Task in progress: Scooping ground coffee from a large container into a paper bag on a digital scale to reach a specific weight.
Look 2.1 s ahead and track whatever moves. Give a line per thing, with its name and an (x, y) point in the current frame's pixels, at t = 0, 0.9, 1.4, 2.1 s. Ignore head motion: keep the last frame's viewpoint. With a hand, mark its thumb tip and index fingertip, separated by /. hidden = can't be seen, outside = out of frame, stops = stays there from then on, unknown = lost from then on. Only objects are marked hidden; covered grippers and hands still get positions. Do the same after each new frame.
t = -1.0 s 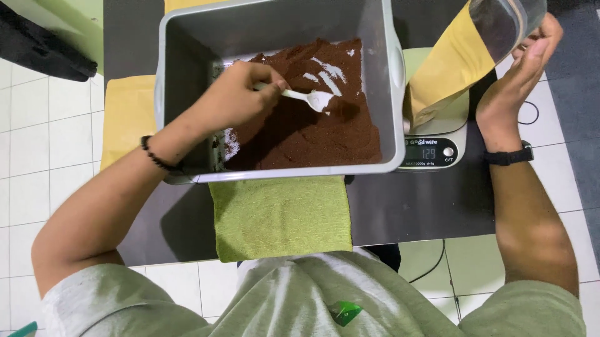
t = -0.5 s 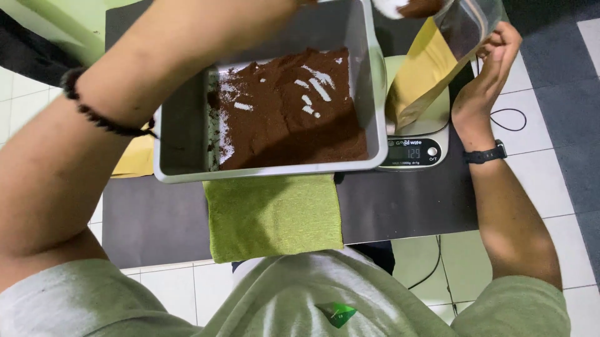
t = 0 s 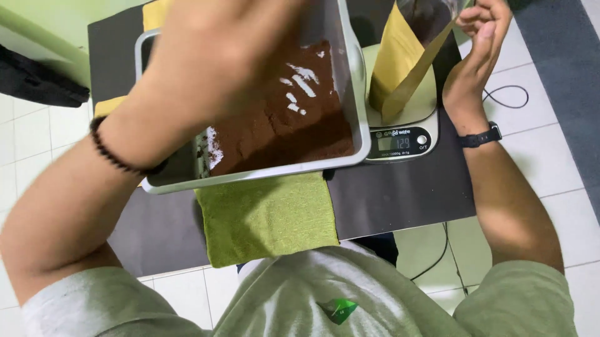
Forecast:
white plastic spoon: (297, 37) (251, 80) (251, 85) (199, 171)
open kraft paper bag with clear side: (410, 54) (419, 52) (418, 50) (427, 47)
right hand: (491, 28)/(475, 4) (486, 27)/(471, 6) (486, 25)/outside (434, 31)/(408, 28)

